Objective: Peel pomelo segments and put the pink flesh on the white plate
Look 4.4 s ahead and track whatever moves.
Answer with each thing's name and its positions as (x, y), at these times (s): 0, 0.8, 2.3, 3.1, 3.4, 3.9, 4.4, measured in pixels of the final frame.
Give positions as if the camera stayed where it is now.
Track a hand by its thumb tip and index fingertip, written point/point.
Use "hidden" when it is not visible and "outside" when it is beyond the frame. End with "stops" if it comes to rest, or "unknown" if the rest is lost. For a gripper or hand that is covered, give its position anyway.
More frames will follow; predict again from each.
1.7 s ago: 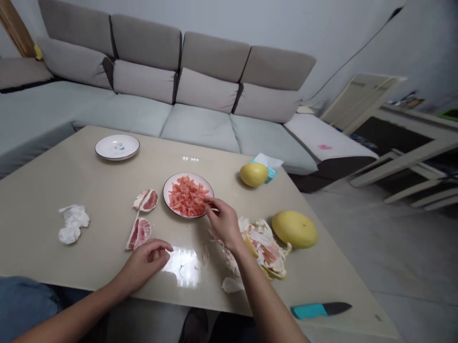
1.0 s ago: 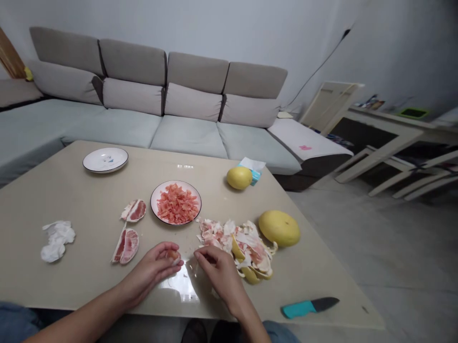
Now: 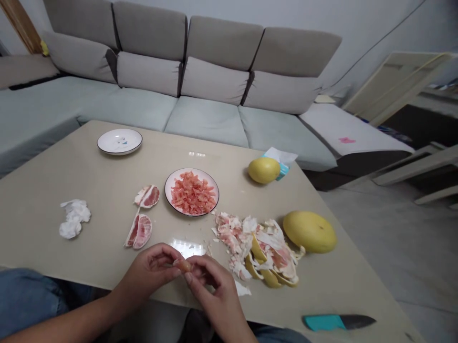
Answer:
small pink pomelo segment: (184, 265) (183, 274) (183, 262) (181, 261) (179, 260) (170, 253) (177, 267)
left hand: (182, 270)/(180, 262) (182, 274)/(180, 269) (178, 261)/(174, 258) (176, 262)/(175, 257) (176, 258)/(175, 252) (171, 247)/(173, 243) (180, 269)/(181, 269)
right hand: (186, 273)/(182, 265) (183, 274)/(184, 277) (198, 261)/(194, 259) (193, 263)/(190, 257) (191, 265)/(190, 261) (195, 261)/(193, 256) (186, 267)/(184, 264)

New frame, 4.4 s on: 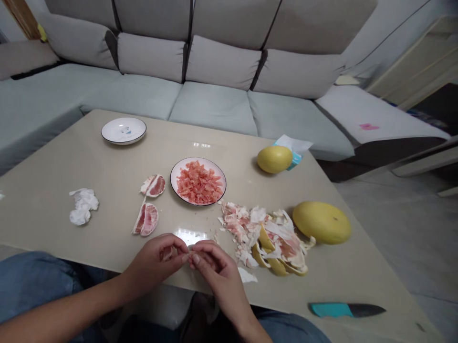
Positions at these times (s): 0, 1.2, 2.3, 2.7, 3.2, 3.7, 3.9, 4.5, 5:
small pink pomelo segment: (185, 254) (165, 247) (183, 269) (169, 243) (187, 254) (179, 257) (172, 250) (162, 235) (174, 238)
left hand: (188, 256)/(189, 256) (177, 247)/(181, 251) (179, 256)/(182, 263) (180, 243)/(182, 245) (186, 258)/(189, 259) (179, 257)/(185, 261) (179, 248)/(184, 252) (174, 228)/(176, 228) (173, 234)/(175, 230)
right hand: (194, 254)/(191, 251) (192, 256)/(190, 255) (183, 277)/(178, 278) (200, 255)/(195, 250) (194, 254)/(190, 254) (197, 252)/(193, 252) (203, 246)/(198, 248) (221, 208)/(220, 204) (221, 182)/(216, 182)

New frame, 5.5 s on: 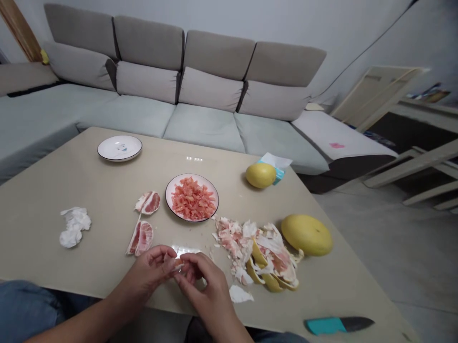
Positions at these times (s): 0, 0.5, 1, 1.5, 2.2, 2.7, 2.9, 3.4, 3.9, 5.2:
small pink pomelo segment: (177, 265) (180, 263) (176, 259) (173, 252) (179, 265) (181, 269) (176, 261) (180, 261) (185, 271) (181, 264)
left hand: (179, 257)/(177, 258) (181, 270)/(177, 257) (180, 266)/(176, 257) (176, 257)/(171, 251) (178, 267)/(177, 270) (183, 271)/(175, 267) (179, 265)/(171, 264) (181, 267)/(172, 266) (182, 275)/(179, 277) (181, 268)/(181, 258)
right hand: (177, 275)/(177, 260) (189, 268)/(186, 262) (195, 265)/(190, 268) (208, 220)/(204, 207) (185, 265)/(182, 268) (186, 271)/(190, 277) (191, 265)/(194, 273) (184, 267)/(181, 268) (184, 271)/(193, 279) (211, 257)/(209, 267)

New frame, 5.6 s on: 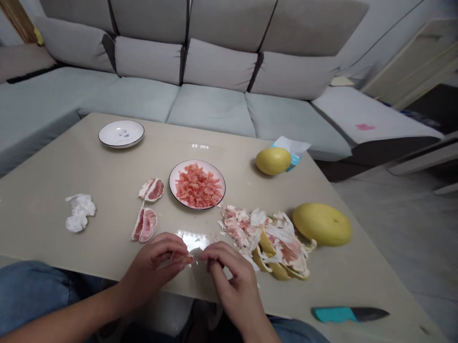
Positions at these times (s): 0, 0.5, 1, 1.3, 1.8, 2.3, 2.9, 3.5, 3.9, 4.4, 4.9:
small pink pomelo segment: (187, 258) (186, 266) (186, 269) (188, 261) (179, 261) (177, 253) (178, 255) (178, 255) (182, 255) (188, 257) (190, 258)
left hand: (186, 264)/(188, 256) (182, 268)/(186, 274) (185, 275)/(191, 271) (186, 265)/(191, 251) (188, 258)/(189, 257) (184, 251)/(184, 246) (183, 256)/(185, 252) (183, 249)/(183, 244) (184, 256)/(186, 245) (186, 264)/(188, 252) (186, 263)/(191, 250)
right hand: (210, 256)/(197, 258) (199, 269)/(189, 268) (199, 269)/(195, 277) (199, 268)/(195, 274) (198, 264)/(192, 271) (192, 265)/(183, 260) (189, 265)/(184, 265) (209, 249)/(200, 251) (219, 257)/(213, 273) (187, 264)/(184, 255) (188, 264)/(186, 248)

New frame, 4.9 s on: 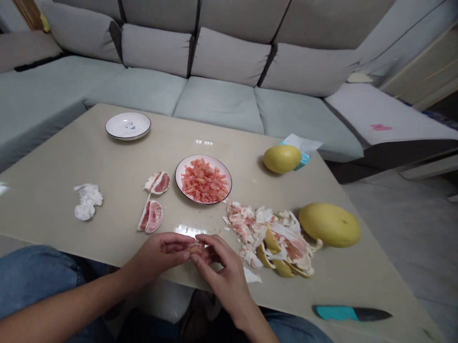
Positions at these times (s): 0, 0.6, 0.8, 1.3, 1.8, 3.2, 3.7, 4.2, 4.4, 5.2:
small pink pomelo segment: (196, 250) (192, 252) (193, 252) (195, 256) (192, 253) (177, 231) (187, 238) (188, 244) (189, 246) (184, 232)
left hand: (193, 255)/(197, 242) (195, 259)/(197, 249) (195, 258)/(196, 249) (194, 259)/(193, 250) (194, 261)/(194, 252) (179, 232)/(181, 227) (190, 242)/(188, 232) (193, 248)/(184, 240) (194, 249)/(187, 240) (187, 237)/(186, 233)
right hand: (194, 255)/(193, 241) (201, 257)/(195, 248) (201, 257)/(195, 251) (192, 261)/(198, 248) (202, 256)/(195, 251) (217, 195)/(211, 190) (194, 242)/(191, 242) (193, 245)/(189, 247) stops

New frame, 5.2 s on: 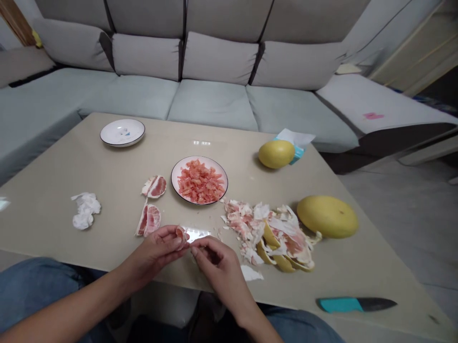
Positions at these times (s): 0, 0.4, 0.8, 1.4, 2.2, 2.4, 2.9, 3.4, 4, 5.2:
small pink pomelo segment: (181, 234) (183, 244) (184, 248) (186, 256) (187, 244) (186, 248) (188, 250) (188, 249) (189, 251) (187, 256)
left hand: (183, 239)/(183, 235) (187, 249)/(186, 238) (191, 253)/(187, 243) (191, 259)/(189, 253) (181, 247)/(187, 246) (181, 250)/(187, 250) (183, 254)/(187, 255) (183, 250)/(189, 253) (182, 254)/(188, 255) (183, 256)/(190, 259)
right hand: (194, 248)/(190, 250) (190, 253)/(185, 254) (195, 259)/(191, 262) (192, 261)/(189, 265) (191, 251)/(187, 251) (191, 252)/(185, 249) (194, 255)/(188, 252) (194, 253)/(187, 252) (194, 254)/(187, 255) (193, 258)/(186, 262)

